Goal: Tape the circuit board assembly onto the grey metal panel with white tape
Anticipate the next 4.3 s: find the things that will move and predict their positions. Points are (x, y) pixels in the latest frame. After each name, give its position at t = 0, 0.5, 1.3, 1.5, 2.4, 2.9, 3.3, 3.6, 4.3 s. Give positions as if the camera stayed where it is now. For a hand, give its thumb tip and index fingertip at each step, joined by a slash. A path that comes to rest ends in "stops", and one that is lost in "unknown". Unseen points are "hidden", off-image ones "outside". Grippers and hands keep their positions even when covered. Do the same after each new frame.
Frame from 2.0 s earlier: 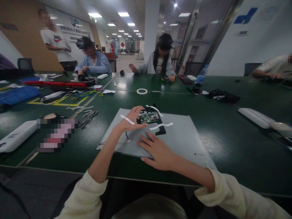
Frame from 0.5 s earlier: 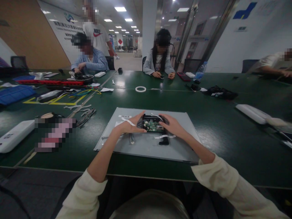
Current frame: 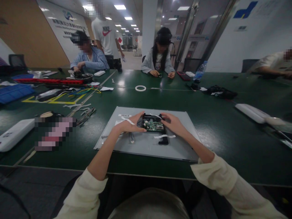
white tape strip: (127, 119) (126, 120) (125, 120) (125, 120) (146, 121) stops
white tape strip: (156, 116) (156, 117) (156, 117) (157, 117) (161, 121) (163, 119) (163, 119) (161, 120) (160, 119)
left hand: (145, 132)/(145, 112) (144, 133)/(144, 111) (144, 133)/(145, 112) (144, 133)/(145, 113) (156, 122)/(158, 117) (156, 122)/(156, 116) (156, 122)/(156, 112) (156, 122)/(158, 118) (156, 122)/(158, 119)
right hand: (163, 121)/(160, 114) (162, 121)/(160, 116) (162, 120)/(161, 116) (161, 120)/(160, 116) (166, 128)/(165, 126) (170, 121)/(167, 120) (170, 121)/(167, 121) (168, 125)/(168, 126) (169, 124)/(166, 124)

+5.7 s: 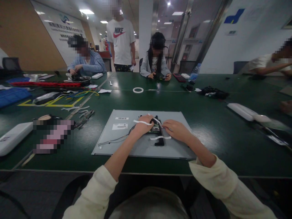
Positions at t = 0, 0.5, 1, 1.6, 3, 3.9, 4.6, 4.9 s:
white tape strip: (143, 122) (143, 122) (140, 132) (149, 155) (150, 161) (146, 146) (146, 120) (133, 124)
left hand: (153, 122)/(154, 119) (152, 122)/(154, 120) (153, 128)/(156, 128) (159, 144)/(159, 141) (161, 150)/(159, 139) (160, 147)/(163, 143) (138, 143)/(142, 137) (130, 143)/(134, 132)
right hand: (165, 128)/(162, 129) (165, 127)/(163, 130) (164, 137)/(163, 136) (163, 138)/(164, 138) (171, 136)/(170, 136) (159, 156)/(150, 153) (143, 121)/(139, 120) (136, 129)/(134, 128)

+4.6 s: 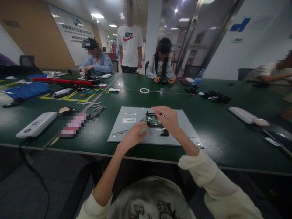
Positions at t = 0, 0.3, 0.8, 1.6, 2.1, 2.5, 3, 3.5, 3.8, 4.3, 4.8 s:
circuit board assembly in black frame: (156, 120) (156, 120) (156, 120) (156, 120) (156, 120) (156, 120) (156, 120) (156, 120) (156, 120) (171, 113) (203, 115)
grey metal panel: (153, 125) (153, 125) (153, 125) (153, 125) (153, 125) (153, 125) (153, 125) (153, 125) (154, 125) (176, 121) (209, 123)
white tape strip: (156, 113) (142, 118) (142, 117) (144, 117) (145, 121) (145, 120) (145, 119) (144, 118) (195, 103) stops
left hand: (147, 133)/(151, 129) (140, 133)/(143, 125) (135, 132)/(141, 124) (140, 123)/(143, 119) (143, 123)/(143, 117) (144, 124)/(143, 116) (144, 124)/(144, 117) (142, 122)/(143, 116) (143, 124)/(143, 117) (136, 116)/(135, 108) (138, 119)/(136, 112)
right hand: (154, 113)/(150, 112) (145, 122)/(143, 122) (144, 124)/(142, 123) (144, 127)/(142, 127) (139, 146)/(138, 133) (146, 146)/(140, 136) (146, 145)/(140, 135) (146, 145)/(141, 134) (146, 144)/(140, 134) (155, 124)/(153, 118) (179, 112)/(182, 111)

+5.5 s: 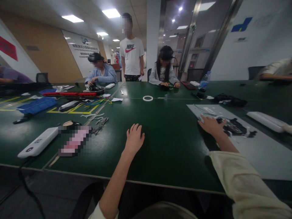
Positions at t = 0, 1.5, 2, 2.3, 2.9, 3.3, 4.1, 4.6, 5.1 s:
circuit board assembly in black frame: (234, 127) hidden (232, 125) (223, 121) (204, 111) (151, 129) stops
grey metal panel: (242, 135) (242, 135) (242, 135) (242, 135) (242, 135) (242, 135) (243, 135) (238, 134) (219, 132)
white tape strip: (218, 117) (218, 117) (212, 113) (209, 111) (203, 107) (138, 126) stops
white tape strip: (248, 131) hidden hidden hidden (207, 124) (162, 141) stops
left hand: (143, 134)/(142, 126) (143, 135)/(142, 128) (146, 136)/(145, 130) (147, 136)/(146, 130) (148, 134)/(148, 126) (155, 117)/(154, 110) (158, 131)/(154, 125) (158, 135)/(155, 125) (158, 138)/(155, 126)

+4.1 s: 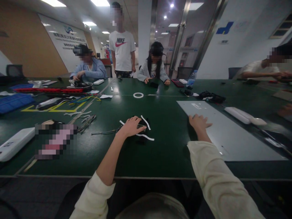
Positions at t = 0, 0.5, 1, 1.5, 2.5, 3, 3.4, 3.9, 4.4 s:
circuit board assembly in black frame: (138, 127) (139, 127) (140, 127) (140, 127) (141, 121) (142, 121) (145, 124) (148, 123) (149, 125)
grey metal panel: (219, 127) (215, 127) (200, 126) (190, 127) (176, 129) (160, 131) (148, 133) stops
white tape strip: (122, 122) (122, 123) (122, 123) (122, 123) (120, 121) (120, 120) (123, 123) (126, 126) (129, 128)
white tape strip: (146, 122) (146, 123) (147, 122) (147, 122) (148, 114) (149, 115) (151, 117) (154, 118) (155, 122)
white tape strip: (146, 136) (146, 137) (146, 137) (146, 137) (148, 132) (153, 133) (155, 135) (157, 133) hidden
left hand: (146, 127)/(143, 121) (145, 131)/(143, 121) (145, 134)/(143, 122) (146, 133)/(144, 123) (146, 128)/(143, 116) (147, 129)/(144, 117) (151, 130)/(146, 119) (155, 129)/(148, 120) (157, 131)/(151, 123)
right hand: (191, 116)/(195, 117) (187, 117)/(190, 117) (175, 124)/(177, 119) (169, 130)/(169, 123) (157, 140)/(155, 129) (152, 150)/(148, 137) (146, 158)/(140, 143) (147, 162)/(138, 156) (153, 149)/(145, 143)

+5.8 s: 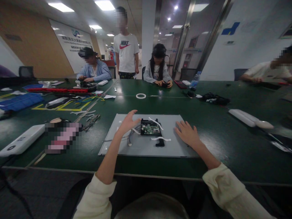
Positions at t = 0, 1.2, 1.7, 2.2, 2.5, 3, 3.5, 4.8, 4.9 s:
left hand: (140, 119)/(138, 111) (150, 137)/(149, 118) (151, 127)/(150, 118) (156, 123)/(156, 122) (156, 123)/(156, 122) (155, 122)/(156, 120) (165, 148)/(163, 139) (151, 147)/(154, 135) (140, 140)/(143, 132)
right hand: (176, 129)/(177, 123) (177, 128)/(177, 123) (176, 127)/(175, 124) (167, 133)/(161, 130) (166, 135)/(162, 130) (170, 135)/(165, 132) (172, 142)/(165, 137) (155, 135)/(151, 131) (148, 136)/(144, 131)

